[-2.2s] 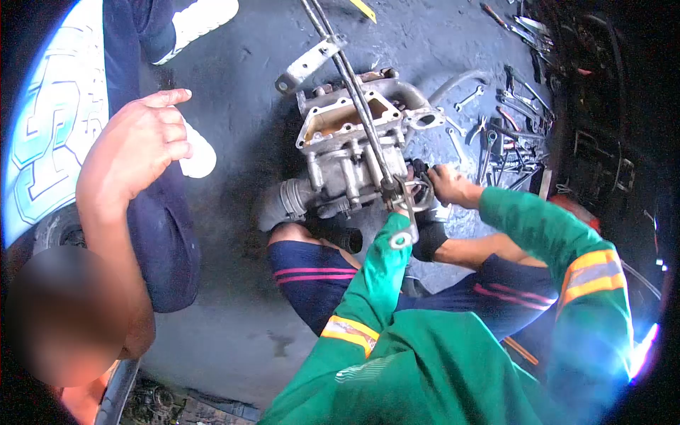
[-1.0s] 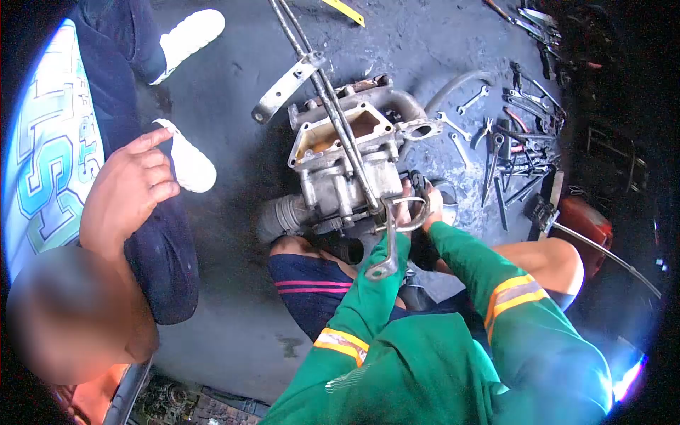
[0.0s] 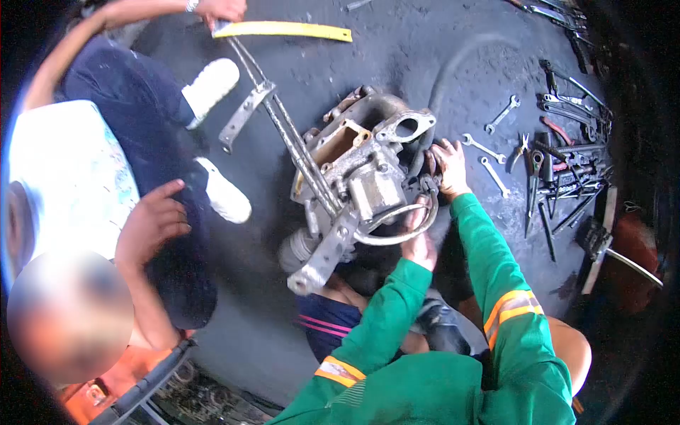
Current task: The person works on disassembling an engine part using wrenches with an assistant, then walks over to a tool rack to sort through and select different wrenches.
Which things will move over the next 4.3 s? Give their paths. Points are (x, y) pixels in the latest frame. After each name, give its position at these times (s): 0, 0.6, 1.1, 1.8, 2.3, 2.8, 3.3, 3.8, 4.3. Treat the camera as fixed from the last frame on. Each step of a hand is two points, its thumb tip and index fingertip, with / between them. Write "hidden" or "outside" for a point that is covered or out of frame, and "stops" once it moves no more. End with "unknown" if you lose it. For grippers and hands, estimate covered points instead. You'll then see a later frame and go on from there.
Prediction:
cast metal engine manifold with pipes and hoses: (359, 175) (363, 175) (368, 179) (372, 179) (368, 182) (367, 185) (367, 182) (360, 172) (349, 166)
small silver combination wrench: hidden hidden (443, 170) (439, 171) hidden hidden hidden (476, 170) (470, 173)
left hand: (416, 207)/(419, 195) (424, 197)/(429, 194) (420, 196)/(421, 193) (419, 198)/(441, 183) (417, 201)/(428, 186) (419, 199)/(424, 188) (418, 200)/(427, 186) (383, 250)/(402, 217) (422, 238)/(416, 209)
right hand: (429, 161)/(429, 149) (465, 169)/(464, 150) (443, 165)/(450, 155) (427, 179)/(433, 159) (429, 173)/(432, 169) (426, 168)/(434, 166) (429, 163)/(432, 160) (485, 173)/(482, 162) (485, 194)/(502, 175)

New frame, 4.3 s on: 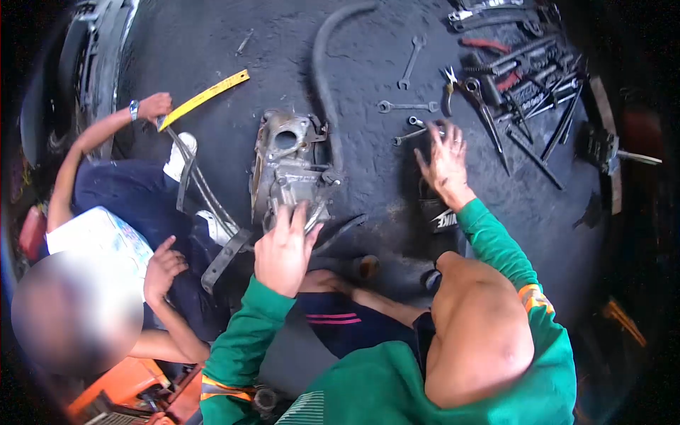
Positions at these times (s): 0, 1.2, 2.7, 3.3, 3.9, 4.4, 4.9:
cast metal engine manifold with pipes and hoses: (289, 181) (279, 186) (303, 203) (303, 203) (303, 203) (303, 203) (281, 178)
small silver combination wrench: (412, 135) (389, 168) stops
left hand: (317, 228)/(300, 206) (293, 238)/(278, 238) (334, 307)/(330, 271) (313, 325)/(333, 310) (325, 318)/(346, 285) (221, 291)/(214, 235) (272, 199)/(247, 192)
right hand: (421, 153)/(430, 125) (490, 116)/(500, 99) (463, 84)/(467, 60) (478, 145)/(477, 130) (419, 224)/(418, 215) (501, 92)/(505, 82) outside

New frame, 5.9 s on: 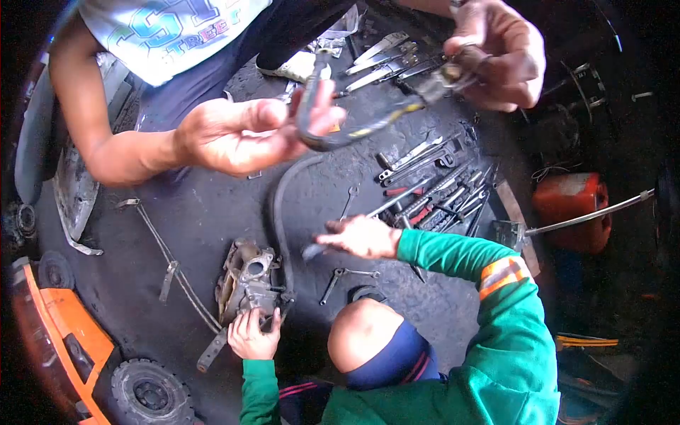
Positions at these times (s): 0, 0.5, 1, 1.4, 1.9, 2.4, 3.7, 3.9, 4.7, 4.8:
cast metal engine manifold with pipes and hoses: (250, 289) (253, 287) (245, 292) (241, 289) (240, 291) (240, 290) (250, 284) (250, 282) (217, 310) (217, 311)
long chrome breaker bar with black grip: (377, 211) (408, 228) (365, 285) (349, 322) (358, 319) hidden (436, 305) (443, 325) (350, 328) (323, 363)
left hand: (276, 311)/(261, 316) (284, 330)/(266, 321) (256, 340)/(243, 331) (254, 340)/(242, 334) (250, 341)/(237, 336) (249, 339)/(235, 334) (275, 327)/(257, 317) (278, 326)/(257, 316) (215, 373)/(203, 366) (210, 373)/(200, 369)
right hand: (337, 247)/(318, 238) (385, 221)/(383, 202) (383, 306)/(391, 296) (391, 333)/(389, 322) (395, 331)/(385, 320) (389, 335)/(381, 323) (421, 309)/(428, 302) (439, 320)/(430, 316) (381, 355)/(384, 335) (350, 381)/(352, 365)

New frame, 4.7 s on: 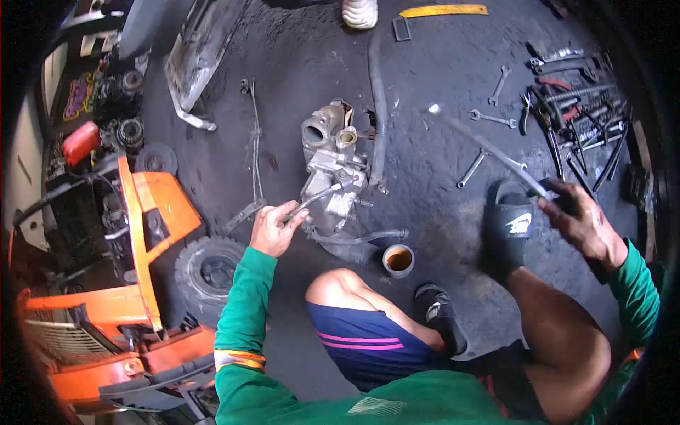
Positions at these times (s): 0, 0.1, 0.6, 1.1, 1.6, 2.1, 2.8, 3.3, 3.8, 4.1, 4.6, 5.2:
cast metal engine manifold with pipes and hoses: (335, 172) (330, 174) (330, 174) (329, 174) (324, 175) (322, 174) (318, 177) (315, 178) (314, 179) (325, 176) (350, 161) (349, 168)
long chrome breaker bar with black grip: (510, 163) (475, 189) (388, 243) (437, 239) (463, 216) (384, 232) (442, 214) (360, 238) (369, 242) (419, 218) (462, 197) (448, 165)
left hand: (309, 210)/(297, 203) (303, 210)/(292, 206) (300, 208)/(292, 208) (297, 206)/(290, 209) (289, 206)/(283, 205) (286, 206)/(283, 208) (281, 208)/(275, 211) (276, 210)/(271, 213) (277, 212)/(270, 214) (307, 198)/(298, 194) (351, 174)/(337, 162) (358, 183)/(339, 164)
right hand: (544, 205)/(544, 190) (508, 222)/(506, 214) (411, 278)/(407, 259) (450, 257)/(426, 267) (447, 240)/(430, 264) (403, 251)/(406, 274) (427, 238)/(414, 261) (388, 257)/(389, 284) (393, 262)/(402, 292) (428, 250)/(430, 263) (459, 225)/(457, 234) (447, 223)/(450, 232)

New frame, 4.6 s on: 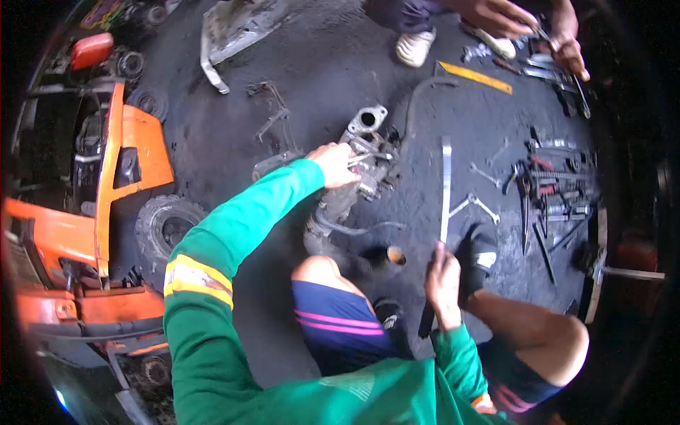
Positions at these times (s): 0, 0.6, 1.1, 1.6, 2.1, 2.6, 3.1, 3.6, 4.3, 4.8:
cast metal engine manifold with pipes and hoses: (359, 165) (358, 169) (353, 208) (345, 215) (354, 215) (353, 216) (354, 213) (354, 216) (365, 199) (385, 189)
long chrome breaker bar with black grip: (444, 223) (446, 192) (498, 183) (462, 203) (431, 218) (430, 203) (467, 204) (451, 227) (499, 198) (499, 205)
left hand: (357, 176)/(346, 161) (362, 184)/(348, 164) (353, 240)/(341, 224) (348, 246)/(334, 233) (355, 259)/(345, 244) (354, 254)/(341, 240) (351, 256)/(342, 240) (356, 255)/(344, 241) (365, 203)/(351, 192) (393, 189)/(379, 179)
right hand: (437, 244)/(431, 253) (433, 237)/(430, 246) (482, 260)/(484, 263) (479, 251)/(481, 243) (462, 260)/(475, 250) (456, 298)/(454, 253) (460, 288)/(465, 265) (475, 280)/(476, 250) (517, 220)/(528, 217) (509, 224)/(515, 232)

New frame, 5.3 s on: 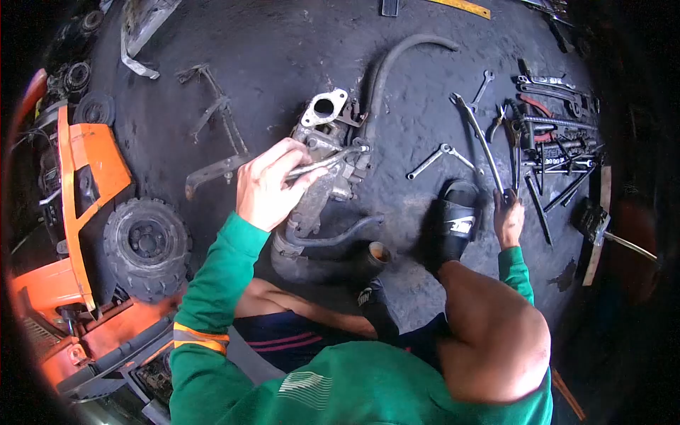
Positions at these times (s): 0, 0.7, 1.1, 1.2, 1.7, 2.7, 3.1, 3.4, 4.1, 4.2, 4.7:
cast metal engine manifold with pipes and hoses: (322, 159) (284, 171) (284, 171) (284, 171) (342, 151) (319, 164) stops
long chrome breaker bar with black grip: (489, 157) (487, 146) (488, 146) (488, 147) (488, 148) (491, 152) (505, 193) (501, 209) (494, 213) (494, 213) (510, 195)
left hand: (321, 176)/(309, 159) (159, 162)/(179, 119) (326, 44)/(361, 48) (355, 21)/(382, 41) outside (235, 118)/(231, 101) outside outside (332, 409)/(355, 396) (318, 409)/(344, 395) (198, 260)/(189, 232)
right hand: (499, 193)/(506, 192) (501, 187)/(513, 171) (490, 197)/(503, 179) (492, 201)/(504, 184) (455, 170)/(463, 151) (512, 198)/(517, 185) (518, 242)/(525, 226) (510, 247)/(518, 231) (495, 176)/(499, 164) (498, 175)/(505, 161) (498, 189)/(505, 180)

